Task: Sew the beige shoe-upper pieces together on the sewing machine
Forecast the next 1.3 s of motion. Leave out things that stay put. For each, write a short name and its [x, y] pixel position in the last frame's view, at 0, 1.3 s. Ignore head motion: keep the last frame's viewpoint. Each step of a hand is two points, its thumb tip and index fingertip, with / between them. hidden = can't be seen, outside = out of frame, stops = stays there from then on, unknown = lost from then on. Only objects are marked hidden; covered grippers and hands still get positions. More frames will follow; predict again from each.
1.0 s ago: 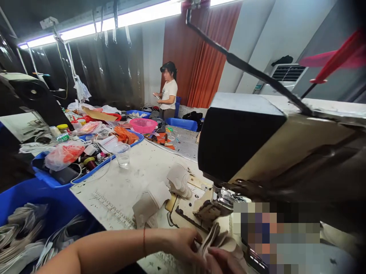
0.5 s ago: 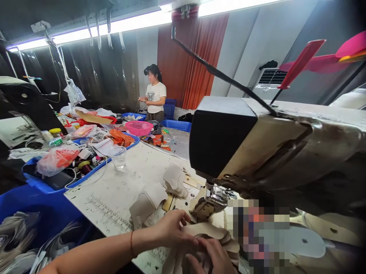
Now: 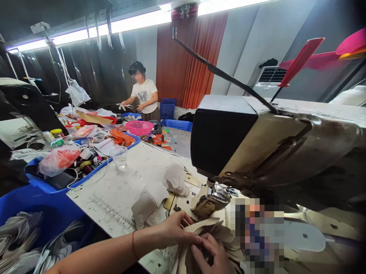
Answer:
left hand: [202, 244]/[192, 227] [156, 196]/[155, 180]
right hand: [193, 244]/[191, 244] [195, 234]/[196, 225]

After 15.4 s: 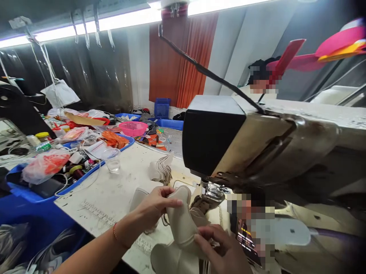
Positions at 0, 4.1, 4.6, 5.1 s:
large beige shoe-upper piece: [178, 250] [198, 227] [197, 237] [195, 239]
curved beige heel piece: [182, 217] [201, 203] [204, 214] [203, 213]
left hand: [183, 203]/[179, 198] [204, 188]/[201, 186] [210, 210]/[204, 200] [208, 209]/[202, 198]
right hand: [194, 233]/[194, 236] [213, 207]/[211, 211] unknown

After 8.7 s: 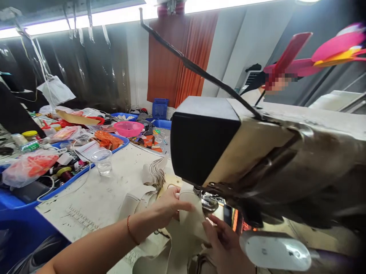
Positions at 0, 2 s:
large beige shoe-upper piece: [182, 244] [182, 236]
curved beige heel piece: [192, 213] [193, 205]
left hand: [197, 209]/[193, 202] [203, 214]/[191, 192]
right hand: [207, 219]/[208, 217] [204, 218]/[204, 225]

